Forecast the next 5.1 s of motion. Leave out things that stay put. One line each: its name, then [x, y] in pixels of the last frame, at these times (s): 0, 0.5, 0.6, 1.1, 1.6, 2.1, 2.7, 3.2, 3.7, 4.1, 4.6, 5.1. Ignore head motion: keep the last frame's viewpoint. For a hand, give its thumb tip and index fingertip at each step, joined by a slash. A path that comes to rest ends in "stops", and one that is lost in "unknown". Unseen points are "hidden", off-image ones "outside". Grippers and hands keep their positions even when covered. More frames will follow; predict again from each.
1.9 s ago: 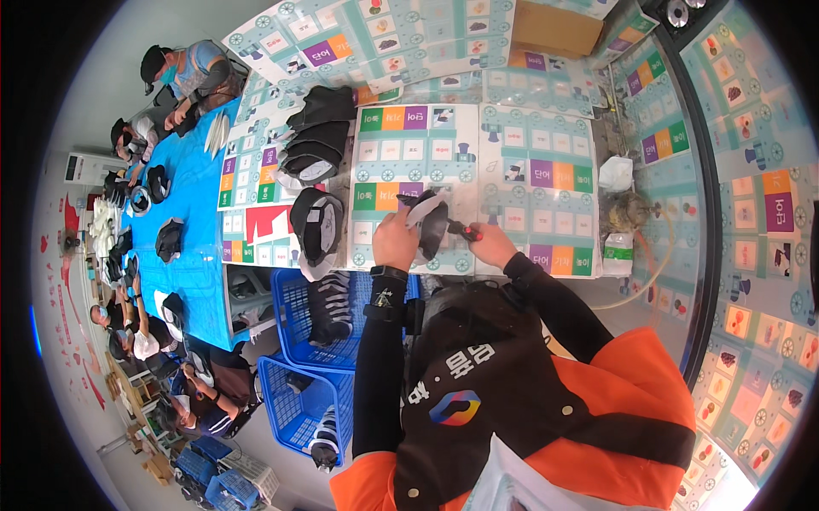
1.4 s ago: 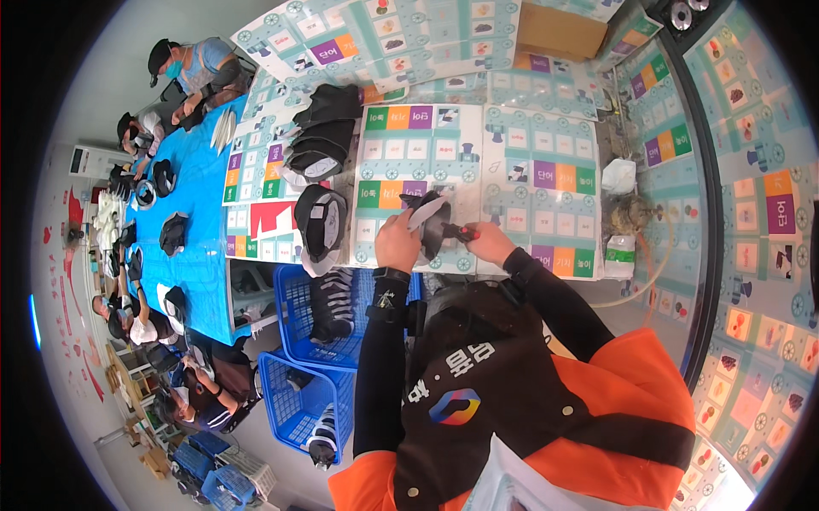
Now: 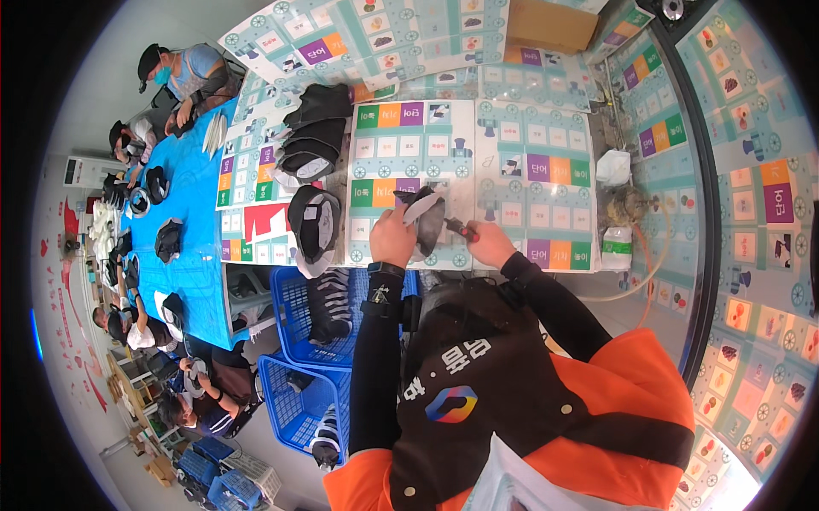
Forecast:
glue spray gun with hose: [462, 230] [495, 211] [532, 199] [536, 196] [536, 205] [536, 205] [536, 205] [536, 205] [537, 201] stops
black shoe upper with grey lining: [426, 217] [415, 227] [417, 240] [135, 210] [146, 244] stops
black shoe upper with grey lining: [315, 225] [315, 225] [315, 225] [315, 225] [321, 221] [408, 245] [412, 246] [404, 239] [351, 190] [348, 194] [410, 205] [394, 225]
left hand: [408, 223]/[406, 206] [379, 249]/[379, 233] [369, 254]/[364, 249] [251, 208]/[238, 202] [298, 221]/[290, 204] [391, 235]/[376, 215] [379, 234]/[379, 224] [382, 207]/[388, 211] [258, 236]/[243, 210] [257, 207]/[246, 193] [382, 193]/[371, 186] [354, 232]/[343, 223]
right hand: [472, 239]/[469, 234] [495, 222]/[496, 214] [521, 210]/[533, 205] [532, 213]/[533, 203] [518, 240]/[519, 231] [425, 213]/[425, 208] [424, 212]/[428, 212] [406, 229]/[394, 201] [460, 183]/[464, 133] [451, 222]/[457, 157] [532, 214]/[543, 195] [540, 215]/[550, 204]

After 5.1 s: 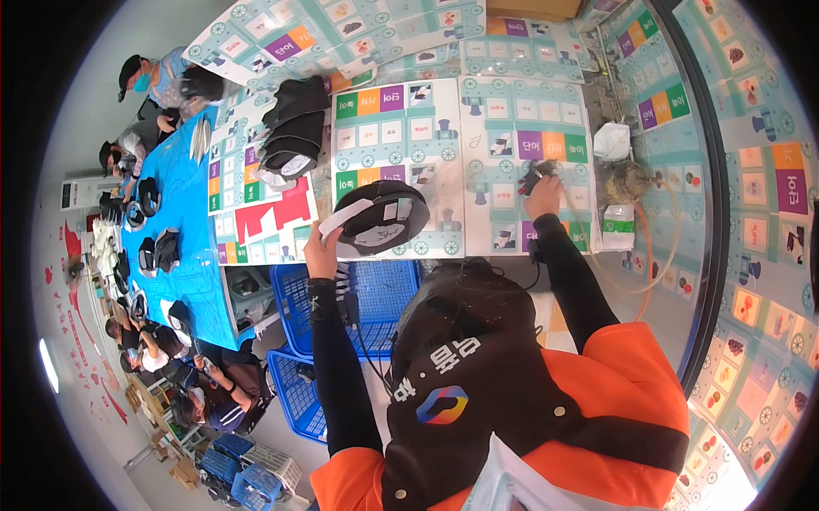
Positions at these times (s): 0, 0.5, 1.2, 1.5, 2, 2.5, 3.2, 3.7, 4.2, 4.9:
glue spray gun with hose: [535, 176] [547, 178] [547, 173] [548, 171] [452, 205] [444, 198] [433, 196] [430, 203] [438, 213] [442, 192]
black shoe upper with grey lining: [380, 217] [331, 257] [300, 344] [303, 268] [400, 194] [399, 197] [396, 198] stops
left hand: [339, 229]/[327, 221] [268, 206]/[264, 176] [263, 231]/[275, 174] [282, 191]/[272, 162] [392, 196]/[384, 193] [387, 195]/[378, 193] [387, 203]/[376, 198] stops
right hand: [535, 193]/[545, 182] [537, 190]/[555, 178] [544, 185]/[556, 172] [545, 184]/[550, 178] [465, 215]/[464, 210] [455, 206]/[455, 203] [448, 207]/[446, 202] [444, 211]/[444, 209] [448, 218]/[449, 216] [454, 203]/[452, 198]

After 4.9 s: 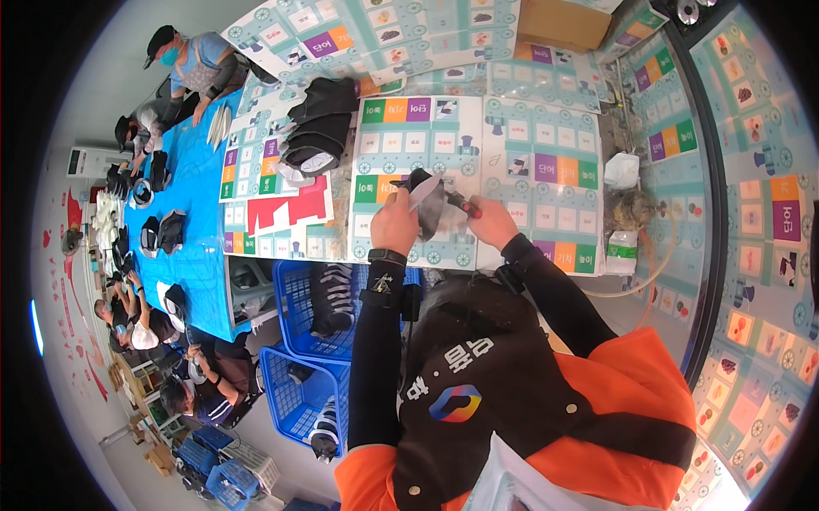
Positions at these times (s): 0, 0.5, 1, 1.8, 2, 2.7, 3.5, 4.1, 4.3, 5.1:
glue spray gun with hose: [463, 204] [459, 211] [543, 188] [540, 199] [540, 199] [540, 199] [540, 199] [536, 190] [543, 192] [465, 224]
black shoe upper with grey lining: [426, 202] [424, 200] [258, 224] [140, 192] stops
black shoe upper with grey lining: [310, 153] [310, 153] [310, 153] [319, 162] [343, 199] [409, 243] [407, 215] [431, 206] stops
left hand: [412, 208]/[405, 200] [408, 210]/[399, 200] [251, 264]/[238, 268] [310, 155]/[306, 147] [312, 191]/[308, 182] [375, 240]/[372, 237] [360, 250]/[345, 217] [410, 202]/[411, 193] [413, 198]/[413, 191] [418, 200]/[413, 192]
right hand: [473, 216]/[471, 211] [469, 222]/[467, 216] [544, 207]/[545, 191] [525, 244]/[525, 240] [450, 223]/[451, 208] [418, 210]/[420, 207] [457, 187]/[449, 168] [535, 209]/[546, 192] [535, 203]/[541, 194] [475, 234]/[473, 233]

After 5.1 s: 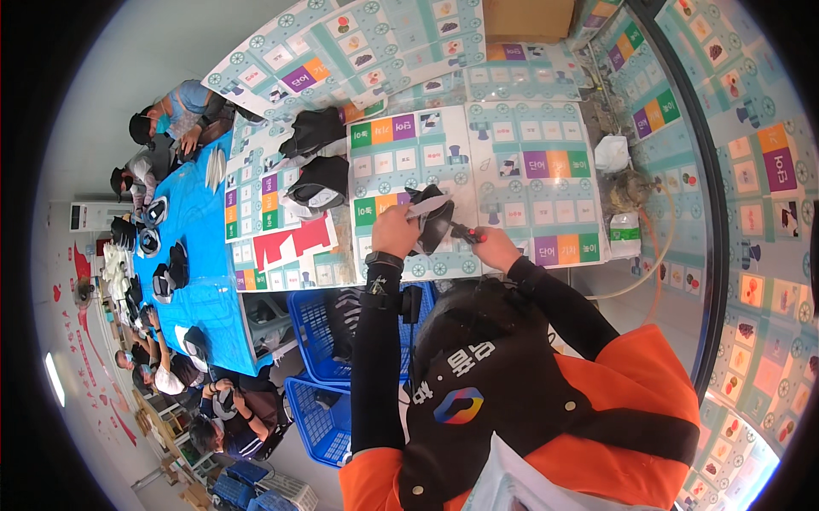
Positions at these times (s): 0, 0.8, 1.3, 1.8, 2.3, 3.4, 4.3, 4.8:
glue spray gun with hose: [465, 233] [454, 238] [458, 246] [466, 229] [470, 228] [531, 195] [525, 200] [525, 200]
black shoe upper with grey lining: [430, 218] [431, 219] [431, 219] [433, 217] [432, 217] [391, 228] [152, 215] [152, 215]
black shoe upper with grey lining: [317, 183] [317, 183] [317, 183] [317, 183] [317, 183] [317, 183] [324, 178] [420, 264]
left hand: [415, 217]/[410, 209] [409, 226]/[408, 212] [413, 223]/[410, 211] [417, 220]/[415, 208] [417, 221]/[415, 210] [339, 271]/[341, 278] [311, 179]/[312, 167] [393, 256]/[385, 238]
right hand: [476, 241]/[475, 240] [467, 242]/[467, 241] [469, 255]/[467, 249] [477, 237]/[475, 234] [481, 238]/[481, 236] [528, 212]/[531, 198] [548, 243]/[547, 232] [418, 236]/[417, 226]

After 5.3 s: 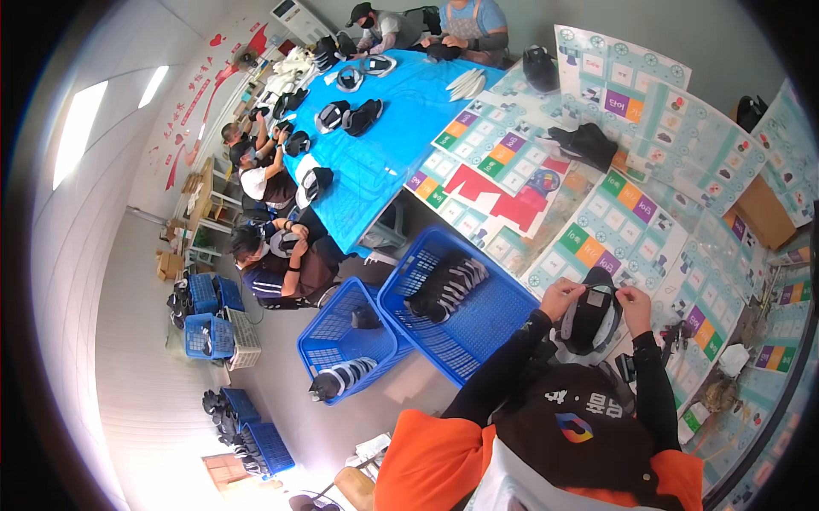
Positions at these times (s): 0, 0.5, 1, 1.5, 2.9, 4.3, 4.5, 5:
glue spray gun with hose: [673, 337] [673, 337] [673, 337] [674, 329] [632, 319] [621, 323] [617, 324] [631, 319]
black shoe upper with grey lining: [590, 316] [613, 304] [647, 280] [663, 297] [674, 304] [677, 311] [680, 310] [691, 314]
left hand: [581, 289]/[582, 287] [585, 262]/[591, 268] [570, 277]/[568, 251] [622, 277]/[614, 271] [618, 285]/[614, 275] [614, 285]/[611, 272] [617, 283]/[612, 272] [630, 280]/[622, 272]
right hand: [619, 294]/[621, 294] [620, 281]/[619, 272] [661, 285]/[667, 272] [660, 346]/[677, 339] [626, 329]/[623, 328] [614, 337]/[612, 335] [613, 337]/[610, 335] [629, 330]/[627, 328]

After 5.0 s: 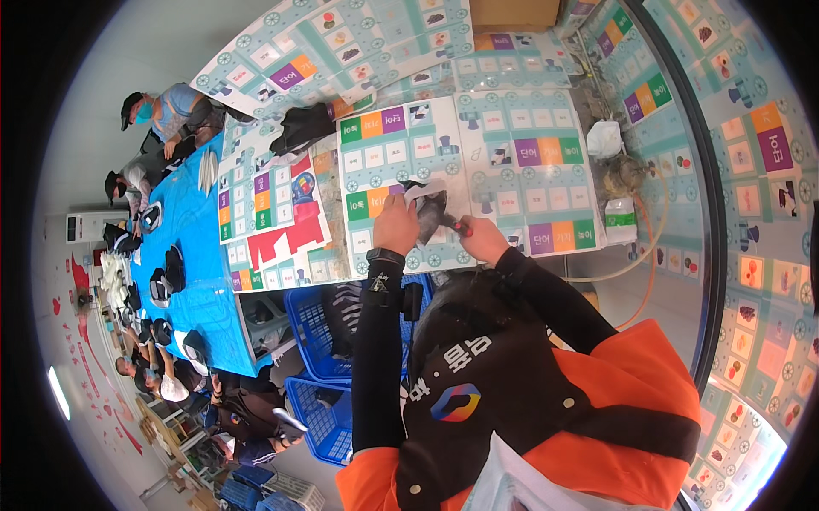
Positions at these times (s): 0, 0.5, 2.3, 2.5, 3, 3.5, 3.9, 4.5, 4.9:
glue spray gun with hose: [453, 224] [461, 222] [526, 193] stops
black shoe upper with grey lining: [426, 211] [420, 211] [131, 251] [139, 230] stops
black shoe upper with grey lining: [303, 128] [303, 128] [303, 128] [299, 128] [327, 174] [402, 255] [407, 258] [405, 260] [395, 229]
left hand: [413, 201]/[403, 202] [412, 203]/[402, 202] [295, 185]/[277, 170] [309, 153]/[298, 130] [306, 180]/[297, 159] [392, 255]/[382, 241] [386, 246]/[383, 245] [373, 234]/[383, 233] [356, 232]/[337, 213]
right hand: [463, 231]/[462, 230] [469, 232]/[470, 229] [539, 222]/[539, 213] [559, 243]/[560, 235] [501, 227]/[500, 211] [418, 235]/[419, 230] [415, 231]/[417, 227] [408, 235]/[399, 222] [431, 187]/[418, 169]

